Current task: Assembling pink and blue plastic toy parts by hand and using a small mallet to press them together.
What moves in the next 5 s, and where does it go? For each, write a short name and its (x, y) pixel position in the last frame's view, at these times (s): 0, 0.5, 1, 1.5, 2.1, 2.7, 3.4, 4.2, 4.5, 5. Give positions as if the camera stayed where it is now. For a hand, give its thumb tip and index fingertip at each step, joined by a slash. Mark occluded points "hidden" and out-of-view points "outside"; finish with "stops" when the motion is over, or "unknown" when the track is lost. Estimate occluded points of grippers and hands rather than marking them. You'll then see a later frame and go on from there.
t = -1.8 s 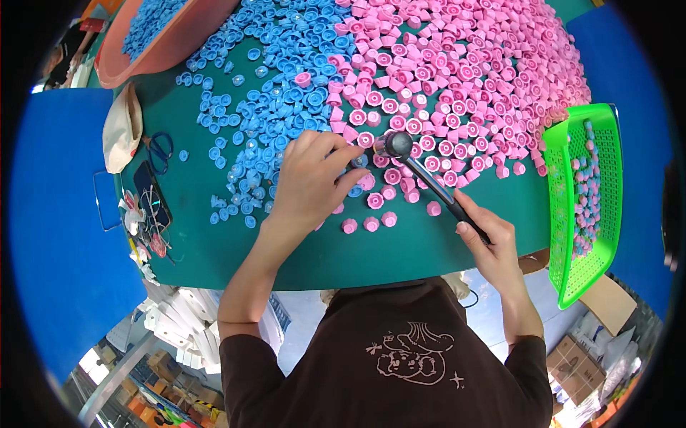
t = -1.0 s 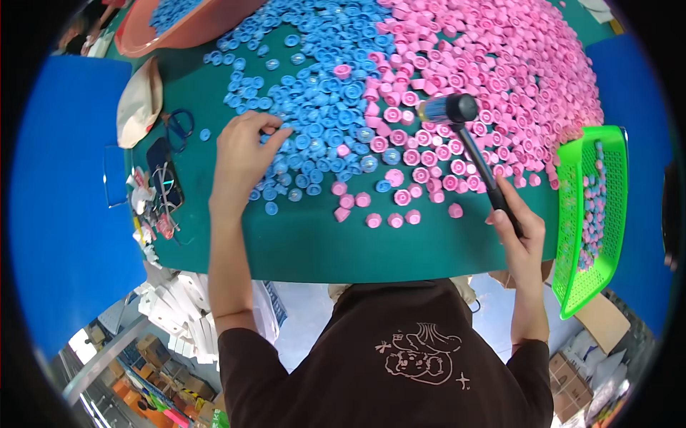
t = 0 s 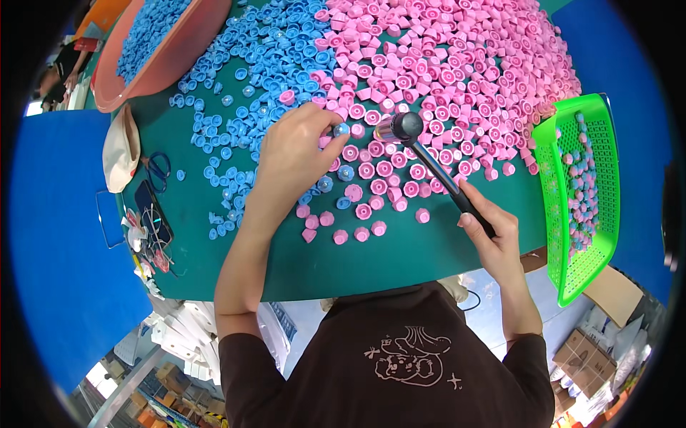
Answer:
small black-handled mallet: (437, 172) (397, 150) (430, 135) (444, 144) (440, 150) (459, 123) (433, 141) (415, 133) (437, 122) (439, 133)
blue plastic cap: hidden hidden (241, 144) (272, 130) (375, 114) stops
blue plastic cap: hidden hidden hidden hidden hidden (226, 191) (334, 115) (351, 110) (357, 109) (357, 109)
left hand: (341, 137)/(335, 123) (269, 134)/(259, 123) (240, 158)/(236, 148) (279, 144)/(268, 128) (367, 126)/(366, 108) (222, 191)/(217, 185) (330, 125)/(328, 105) (291, 111)/(285, 90) (204, 154)/(198, 146) (231, 149)/(224, 144)
right hand: (460, 219)/(461, 182) (441, 195)/(432, 159) (454, 187)/(454, 147) (466, 192)/(465, 158) (466, 194)/(466, 159) (480, 177)/(481, 140) (462, 187)/(460, 151) (451, 182)/(445, 145) (463, 172)/(459, 135) unknown

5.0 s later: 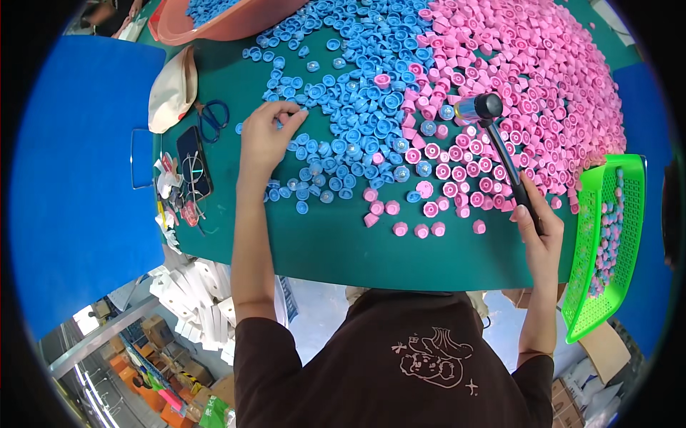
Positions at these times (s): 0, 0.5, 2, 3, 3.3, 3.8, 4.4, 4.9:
small black-handled mallet: (511, 155) (509, 164) (497, 182) (473, 197) (451, 187) (484, 184) (494, 190) (470, 184)
blue plastic cap: hidden hidden (327, 218) (410, 156) stops
blue plastic cap: hidden hidden hidden hidden hidden (299, 152) (430, 151) (429, 151)
left hand: (303, 117)/(295, 109) (313, 177)/(316, 165) (328, 230)/(322, 212) (401, 166)/(406, 148) (305, 139)/(299, 127) (299, 159)/(293, 146) (426, 157)/(425, 143) (287, 150)/(281, 140)

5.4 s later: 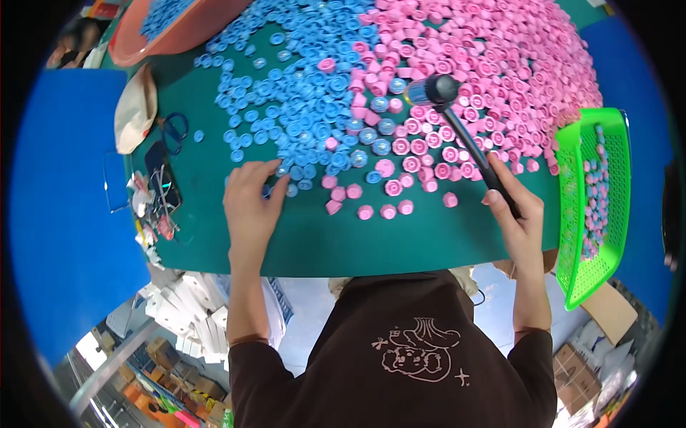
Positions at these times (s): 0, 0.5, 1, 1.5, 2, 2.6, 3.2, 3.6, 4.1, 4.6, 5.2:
small black-handled mallet: (469, 144) (485, 147) (479, 157) (462, 150) (494, 136) (495, 160) (471, 177) (491, 170) (485, 174) (515, 157) (498, 159)
blue plastic cap: (281, 171) (413, 115) (422, 113) stops
blue plastic cap: hidden hidden hidden hidden (307, 137) (403, 148) (427, 166) (433, 135) (438, 131) stops
left hand: (283, 178)/(277, 165) (407, 126)/(407, 103) (419, 125)/(417, 109) (347, 109)/(339, 89) (311, 144)/(301, 135) (398, 160)/(399, 139) (416, 177)/(424, 159) (428, 150)/(431, 131) (431, 145)/(433, 126) (299, 121)/(295, 114) (296, 77)/(287, 74)
right hand: (486, 193)/(490, 155) (499, 196)/(505, 162) (495, 200)/(500, 168) (493, 198)/(494, 163) (505, 187)/(509, 152) (506, 206)/(512, 173) (495, 218)/(495, 187) (503, 215)/(508, 184) (500, 219)/(506, 187) (516, 205)/(523, 174) (507, 205)/(513, 172)

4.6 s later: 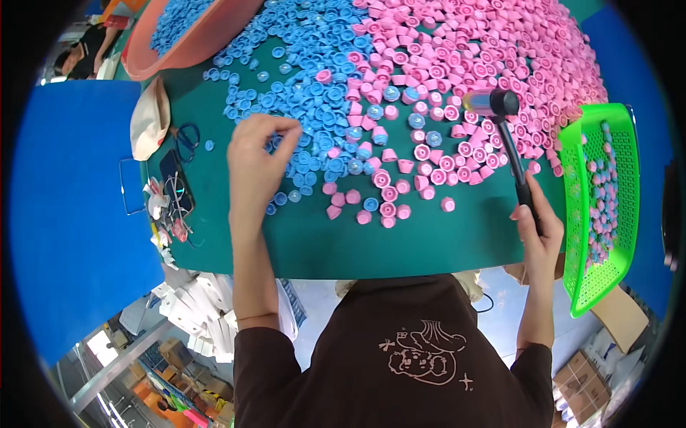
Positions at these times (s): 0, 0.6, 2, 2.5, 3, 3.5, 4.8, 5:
small black-handled mallet: (513, 158) (496, 162) (469, 196) (467, 232) (431, 211) (398, 209) (286, 314) (318, 315)
left hand: (298, 131)/(294, 125) (297, 89)/(289, 86) (401, 163)/(400, 141) (233, 257)/(214, 251) (217, 302)/(213, 294) (349, 263)/(345, 264) (267, 315)/(267, 306) (303, 320)/(304, 311)
right hand: (516, 208)/(522, 176) (506, 208)/(513, 174) (493, 236)/(498, 202) (494, 258)/(494, 236) (462, 228)/(446, 219) (404, 239)/(410, 186) (279, 279)/(272, 275) (303, 183)/(300, 181)

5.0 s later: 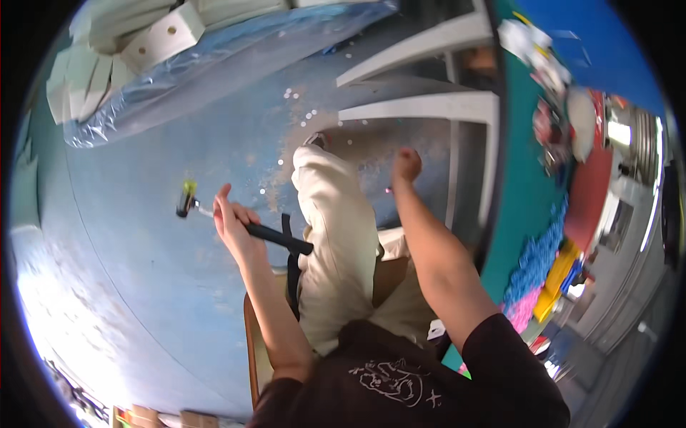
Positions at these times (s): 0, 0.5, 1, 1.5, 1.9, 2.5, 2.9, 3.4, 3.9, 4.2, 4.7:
small black-handled mallet: (244, 225) (252, 249) (236, 250) (246, 212) (259, 239) (540, 352) (562, 305) (538, 296) (540, 397) (534, 388) (491, 371)
pink plastic cup piece: (388, 190) (388, 190) (395, 188) (422, 217) (454, 253) (520, 339) (495, 353) (489, 363) (472, 362) (462, 362) (475, 367)
left hand: (218, 195)/(230, 185) (222, 233)/(231, 216) (208, 232)/(216, 219) (209, 190)/(221, 167) (191, 177)/(219, 138) (581, 339)/(583, 328) (595, 275)/(586, 279) (568, 263)/(556, 275) unknown
right hand: (399, 152)/(399, 147) (402, 205)/(403, 206) (391, 197)/(394, 199) (384, 196)/(384, 202) (343, 218)/(323, 223) (491, 330)/(500, 319) (473, 350)/(481, 345) (462, 355)/(471, 353) (446, 358)/(456, 355) (448, 354)/(457, 353) (446, 378)/(450, 371)

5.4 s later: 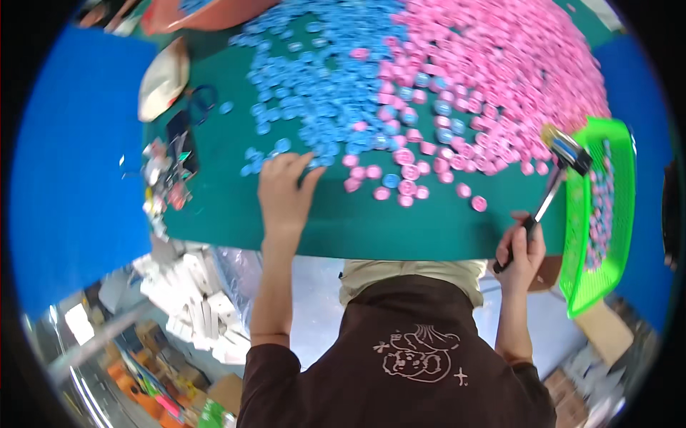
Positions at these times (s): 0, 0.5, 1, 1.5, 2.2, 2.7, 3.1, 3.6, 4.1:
small black-handled mallet: (541, 209) (523, 219) (506, 239) (485, 233) (510, 210) (521, 199) (521, 197) (489, 203) (495, 203)
blue plastic cap: (315, 163) (453, 208) (471, 201) stops
blue plastic cap: hidden hidden hidden hidden (323, 126) (320, 129) (309, 130) (392, 167) (355, 158)
left hand: (317, 171)/(308, 157) (445, 217)/(454, 195) (463, 210)/(471, 194) (435, 208)/(449, 174) (328, 134)/(319, 124) (314, 136)/(305, 126) (317, 140)/(307, 127) (387, 179)/(393, 160) (356, 172)/(350, 154)
right hand: (518, 225)/(512, 212) (520, 250)/(523, 229) (508, 272)/(512, 251) (503, 270)/(502, 245) (509, 243)/(512, 216) (519, 235)/(522, 208) (520, 231)/(525, 205) (493, 240)/(497, 215) (497, 239)/(502, 212)

